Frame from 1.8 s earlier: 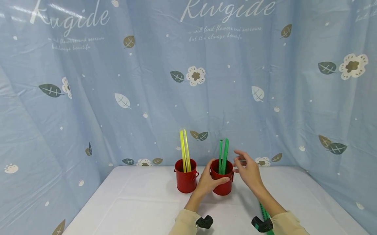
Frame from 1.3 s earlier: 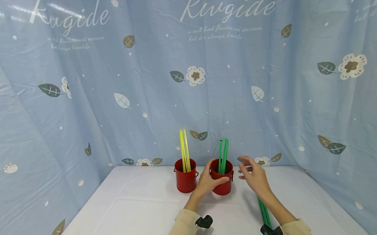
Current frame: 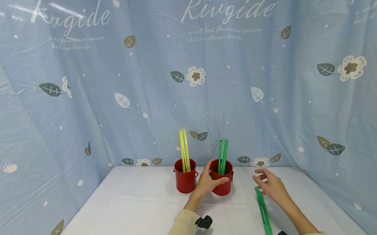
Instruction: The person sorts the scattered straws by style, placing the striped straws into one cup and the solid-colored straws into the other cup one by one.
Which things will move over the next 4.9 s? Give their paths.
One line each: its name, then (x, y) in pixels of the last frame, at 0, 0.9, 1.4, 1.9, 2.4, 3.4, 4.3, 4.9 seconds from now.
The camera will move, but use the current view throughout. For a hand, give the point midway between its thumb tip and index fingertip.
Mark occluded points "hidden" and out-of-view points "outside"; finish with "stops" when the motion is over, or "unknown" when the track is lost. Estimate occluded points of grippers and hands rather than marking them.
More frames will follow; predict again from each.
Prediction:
green wrapped straw: (262, 212) (262, 212) (262, 212) (262, 212) (263, 210) (264, 205) (262, 203) (259, 199)
right hand: (253, 175) (255, 195) (256, 199) (258, 197) (259, 198) (259, 193) (259, 190) (256, 187)

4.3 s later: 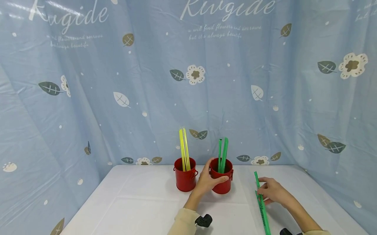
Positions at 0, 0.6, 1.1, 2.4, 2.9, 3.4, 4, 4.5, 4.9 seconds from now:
green wrapped straw: (262, 202) (259, 198) (257, 193) (246, 171) (243, 160) (239, 148) (236, 146) (234, 148) (229, 157)
right hand: (259, 189) (256, 186) (254, 179) (245, 161) (243, 151) (240, 140) (238, 138) (235, 141) (230, 152)

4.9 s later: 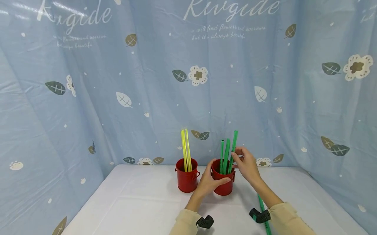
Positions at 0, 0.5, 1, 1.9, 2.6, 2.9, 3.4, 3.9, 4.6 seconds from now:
green wrapped straw: (232, 159) (230, 161) (230, 160) (222, 162) stops
right hand: (232, 153) (232, 155) (233, 154) (236, 159) (245, 171) (246, 173) (249, 184) (256, 197) (260, 202)

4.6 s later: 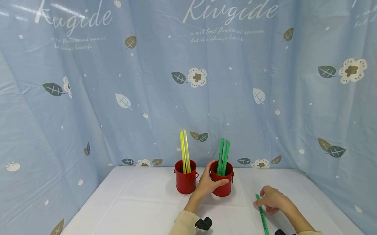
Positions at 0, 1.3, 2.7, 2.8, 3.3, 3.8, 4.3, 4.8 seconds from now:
green wrapped straw: (263, 219) (266, 219) (262, 213) (262, 212) (258, 210) (257, 210) (251, 205) (248, 201)
right hand: (259, 203) (259, 204) (256, 197) (255, 197) (254, 194) (252, 194) (245, 188) (242, 182)

